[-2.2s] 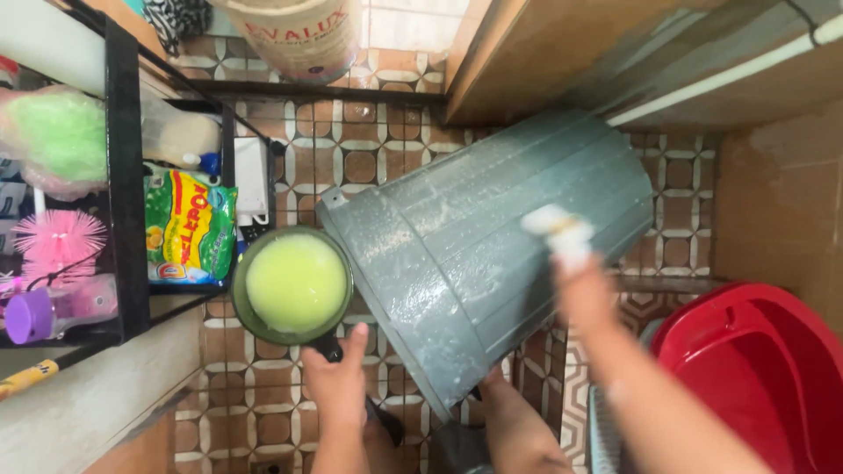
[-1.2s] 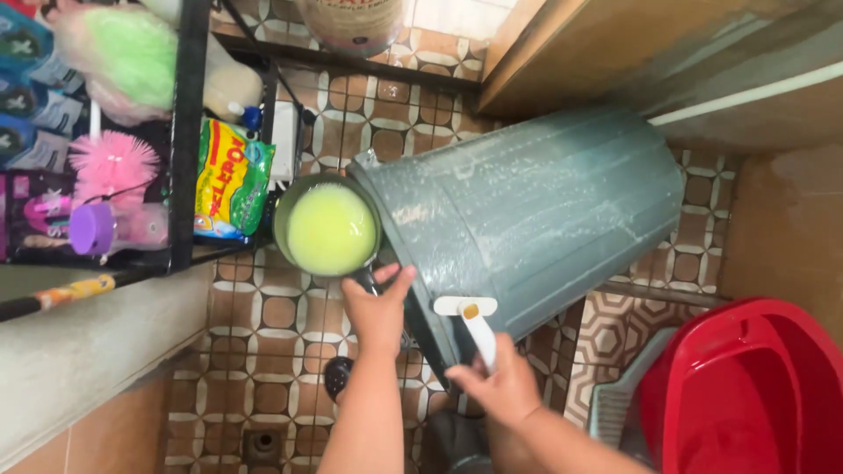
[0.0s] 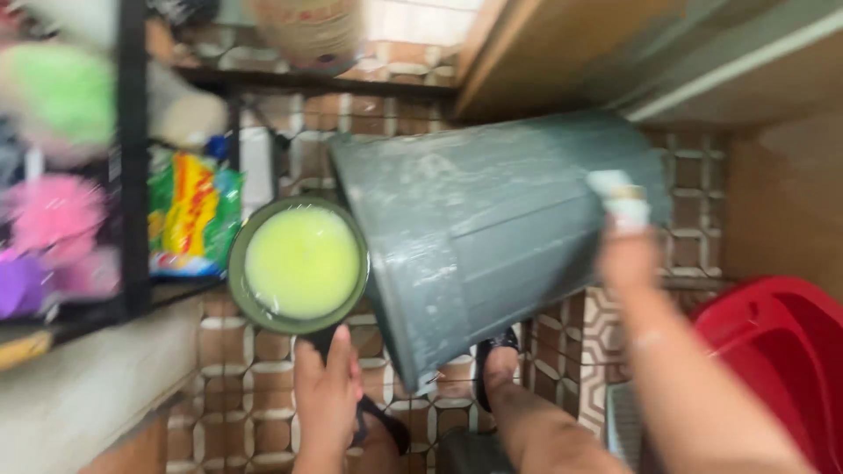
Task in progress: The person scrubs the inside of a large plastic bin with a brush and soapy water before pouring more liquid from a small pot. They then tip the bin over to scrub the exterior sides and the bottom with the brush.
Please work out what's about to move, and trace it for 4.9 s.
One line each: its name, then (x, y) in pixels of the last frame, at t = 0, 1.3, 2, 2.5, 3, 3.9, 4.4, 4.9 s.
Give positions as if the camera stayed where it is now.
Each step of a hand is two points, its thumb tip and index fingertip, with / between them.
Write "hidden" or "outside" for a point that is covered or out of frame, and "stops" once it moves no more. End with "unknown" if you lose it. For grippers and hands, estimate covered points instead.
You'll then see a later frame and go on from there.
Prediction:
large gray plastic bin: (490, 237) (490, 237) (505, 215) (480, 214) (471, 197) (534, 196) (516, 193) (524, 196)
small dark pot with handle: (299, 265) (386, 258) (327, 268) (307, 292) (310, 222) (330, 200) (323, 252) (319, 298)
white scrub brush: (619, 199) (607, 235) (445, 298) (463, 317) (537, 247) (465, 198) (498, 168) (509, 163)
left hand: (344, 327)/(343, 344) (428, 335)/(404, 328) (425, 322)/(383, 309) (410, 325)/(371, 332) (399, 277)/(365, 288) (344, 247)/(350, 259) (320, 276)/(328, 290) (328, 299)/(325, 307)
right hand: (608, 220)/(617, 234) (580, 257)/(577, 263) (477, 315)/(498, 302) (493, 335)/(512, 323) (543, 279)/(561, 275) (491, 229)/(512, 214) (502, 205)/(532, 200) (514, 196)/(540, 189)

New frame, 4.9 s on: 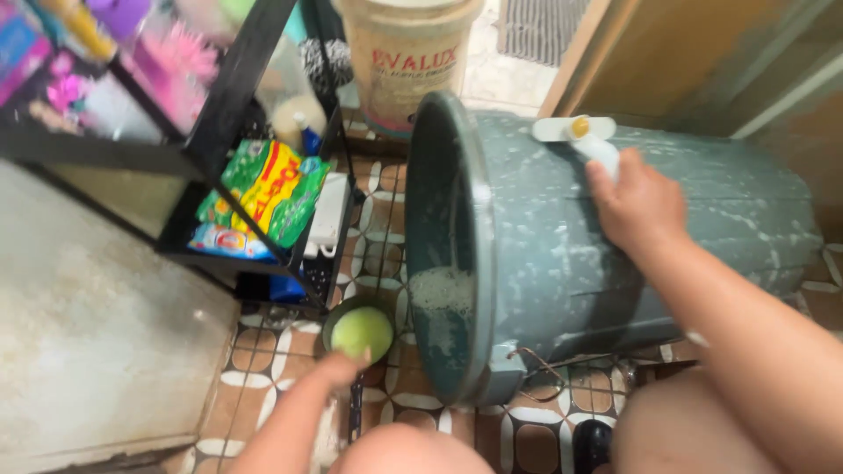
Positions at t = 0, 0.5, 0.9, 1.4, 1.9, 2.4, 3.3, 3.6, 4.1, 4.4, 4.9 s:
large gray plastic bin: (595, 248) (566, 264) (565, 245) (559, 232) (570, 245) (574, 238) (566, 258) (573, 260) (579, 255) (580, 257) (585, 245)
small dark pot with handle: (358, 332) (377, 345) stops
white scrub brush: (582, 136) (612, 225) (592, 211) (728, 187) (636, 197) (694, 165) (585, 198) (624, 191) (514, 216) (509, 179) (558, 221)
left hand: (368, 336)/(361, 357) (461, 246)/(433, 251) (464, 230)/(450, 234) (473, 201)/(475, 216) (470, 164)/(467, 179) (480, 232)/(446, 223) (468, 192)/(461, 211) (469, 195)/(456, 207) (445, 195)/(459, 212) (447, 196)/(462, 215) (473, 193)/(470, 203)
right hand: (591, 166)/(619, 169) (634, 270)/(650, 269) (642, 246)/(645, 246) (731, 225)/(728, 235) (658, 244)/(666, 248) (688, 197)/(697, 210) (619, 240)/(627, 241) (643, 228)/(653, 234) (564, 236)/(571, 229) (536, 213)/(555, 216) (593, 273)/(612, 272)

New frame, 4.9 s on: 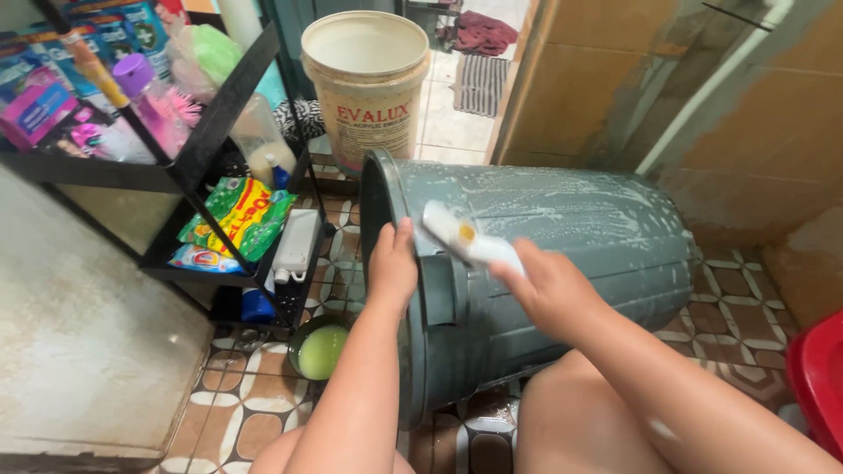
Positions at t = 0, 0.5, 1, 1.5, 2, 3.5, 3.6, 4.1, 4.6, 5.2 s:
large gray plastic bin: (520, 270) (517, 270) (511, 273) (528, 286) (519, 278) (534, 271) (538, 271) (529, 273) (521, 267) (523, 266)
white scrub brush: (466, 236) (428, 319) (477, 264) (581, 228) (618, 233) (592, 195) (551, 201) (600, 224) (582, 233) (508, 268)
left hand: (406, 221)/(410, 232) (401, 215)/(415, 224) (400, 215)/(406, 225) (454, 283)/(397, 241) (440, 335)/(422, 322) (449, 234)/(398, 208) (441, 223)/(399, 206) (421, 231)/(397, 244) (411, 263)/(403, 278) (412, 252)/(406, 269)
right hand: (494, 274)/(514, 276) (461, 337)/(488, 312) (504, 291)/(529, 282) (596, 259)/(606, 263) (628, 261)/(632, 271) (577, 210)/(586, 223) (552, 224)/(563, 233) (605, 256)/(615, 262) (600, 257)/(611, 266) (561, 287)/(564, 288)

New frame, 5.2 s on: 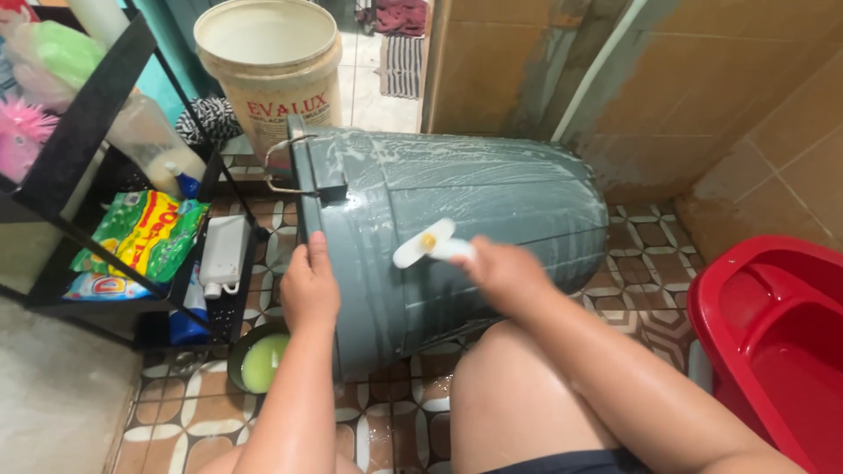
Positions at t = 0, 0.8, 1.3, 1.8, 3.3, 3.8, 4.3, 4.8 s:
large gray plastic bin: (443, 240) (447, 262) (446, 262) (451, 248) stops
small dark pot with handle: (259, 361) (259, 361) (259, 361) (259, 361) (186, 143) (315, 139) (320, 129) (169, 203)
white scrub brush: (431, 244) (389, 244) (386, 230) (339, 183) (478, 177) (403, 201) (446, 174) (467, 183)
left hand: (320, 239)/(321, 256) (337, 237)/(319, 247) (318, 220)/(303, 233) (284, 238)/(294, 270) (193, 228)/(199, 250) (331, 198)/(316, 220) (327, 186)/(322, 208) (237, 240)/(223, 262)
right hand: (482, 256)/(487, 256) (424, 254)/(436, 248) (426, 240)/(433, 238) (366, 202)/(381, 212) (477, 196)/(476, 210) (426, 219)/(433, 219) (445, 189)/(446, 198) (476, 207)/(481, 225)

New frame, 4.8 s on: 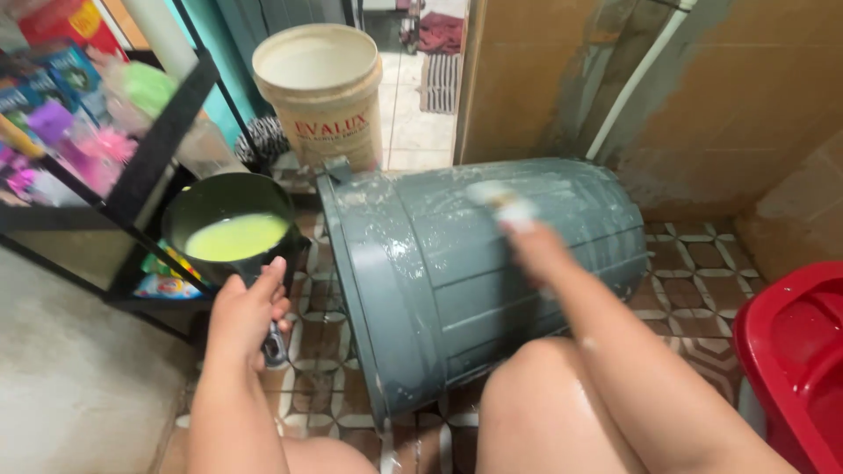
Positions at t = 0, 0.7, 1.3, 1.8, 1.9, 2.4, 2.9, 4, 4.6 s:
large gray plastic bin: (477, 274) (470, 275) (478, 271) (478, 274) (477, 272) (466, 270) (474, 248) stops
small dark pot with handle: (230, 229) (287, 239) (290, 236) (281, 244) (278, 241) (274, 251) (330, 332) (345, 370) (345, 370)
white scrub brush: (502, 203) (607, 208) (580, 197) (429, 218) (383, 257) (381, 239) (401, 217) (543, 218) (453, 235)
left hand: (286, 261)/(273, 280) (341, 262)/(320, 278) (348, 262)/(329, 280) (342, 263)/(327, 284) (341, 263)/(326, 284) (335, 266)/(329, 290) (346, 348)/(364, 370) (358, 268)/(352, 272) (357, 237)/(346, 241)
right hand: (511, 227)/(516, 244) (587, 225)/(595, 251) (562, 214)/(572, 233) (435, 244)/(452, 250) (400, 274)/(418, 271) (391, 254)/(411, 264) (406, 240)/(426, 253) (551, 246)/(550, 263) (490, 255)/(499, 279)

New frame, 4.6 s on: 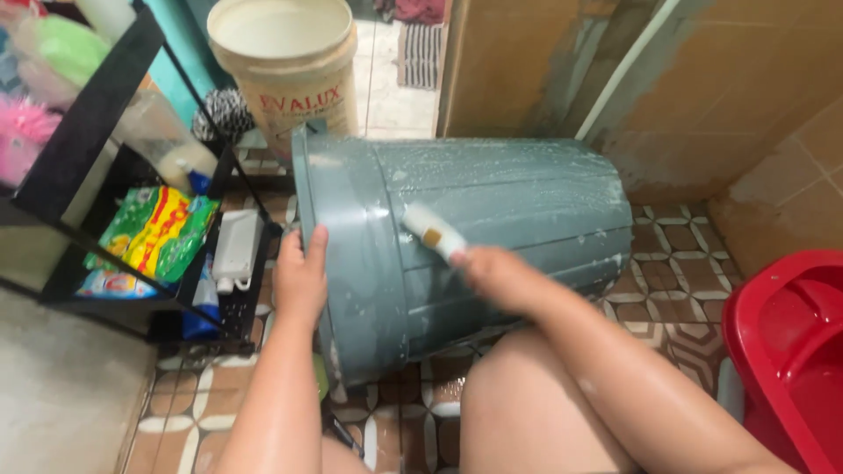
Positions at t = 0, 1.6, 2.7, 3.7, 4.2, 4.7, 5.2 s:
large gray plastic bin: (454, 246) (461, 239) (441, 239) (431, 259) (431, 260) (420, 256) (430, 254)
white scrub brush: (433, 233) (495, 204) (446, 219) (476, 214) (514, 195) (498, 215) (541, 204)
left hand: (328, 238)/(316, 241) (355, 305)/(333, 303) (332, 254)/(292, 226) (325, 253)/(292, 248) (339, 281)/(308, 273) (306, 240)/(281, 245) (320, 222)/(283, 220)
right hand: (473, 255)/(482, 279) (521, 216)/(523, 232) (491, 228)/(498, 231) (521, 230)/(522, 236) (540, 220)/(547, 229) (529, 237)/(534, 242) (564, 229)/(563, 236)

